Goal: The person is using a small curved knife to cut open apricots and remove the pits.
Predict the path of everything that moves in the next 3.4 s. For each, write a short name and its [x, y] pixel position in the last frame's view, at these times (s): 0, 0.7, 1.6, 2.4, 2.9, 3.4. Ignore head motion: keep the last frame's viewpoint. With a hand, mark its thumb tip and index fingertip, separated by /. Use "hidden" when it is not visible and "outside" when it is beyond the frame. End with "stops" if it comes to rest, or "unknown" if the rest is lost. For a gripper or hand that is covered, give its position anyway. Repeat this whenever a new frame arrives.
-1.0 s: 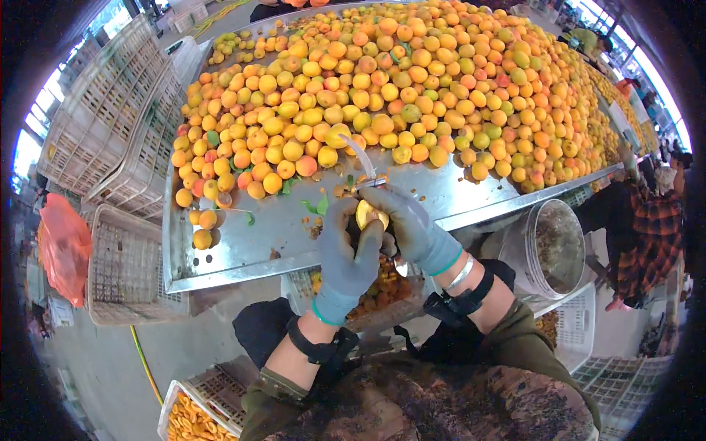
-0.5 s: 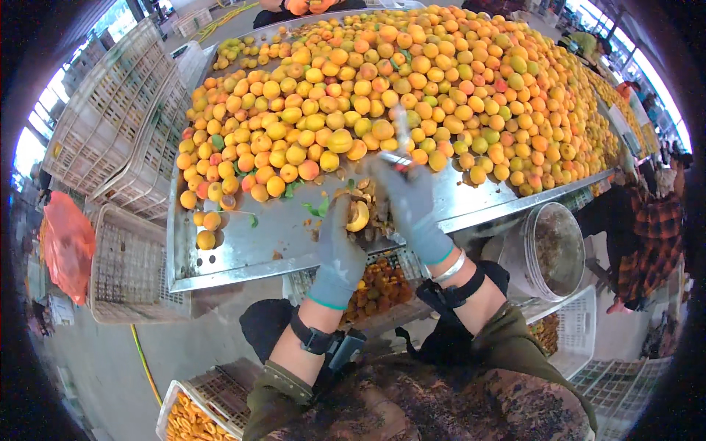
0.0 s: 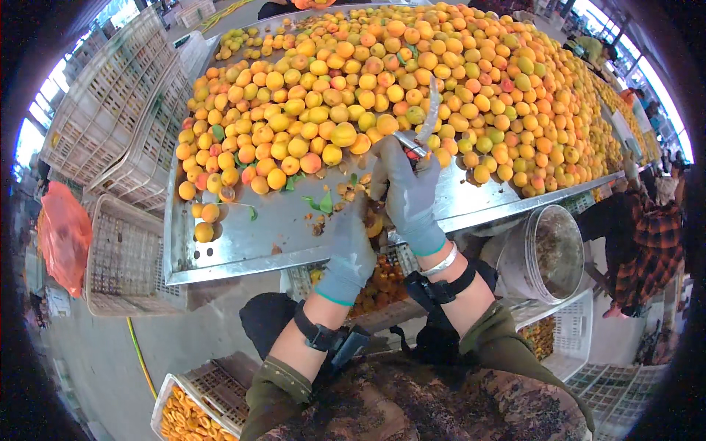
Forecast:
small curved knife: [425, 130] [410, 123] [430, 123] [399, 139] [372, 162] [423, 147]
whole orange apricot: [226, 194] [226, 194] [226, 194] hidden hidden [581, 226]
left hand: [357, 195]/[374, 199] [365, 207]/[368, 207] [356, 199]/[350, 193] [226, 203]/[210, 194] [234, 195]/[214, 189] [545, 228]/[538, 197]
right hand: [385, 145]/[382, 145] [380, 141]/[379, 163] [399, 138]/[389, 144] [382, 160]/[381, 169] [357, 179]/[363, 172] [396, 171]/[393, 168]

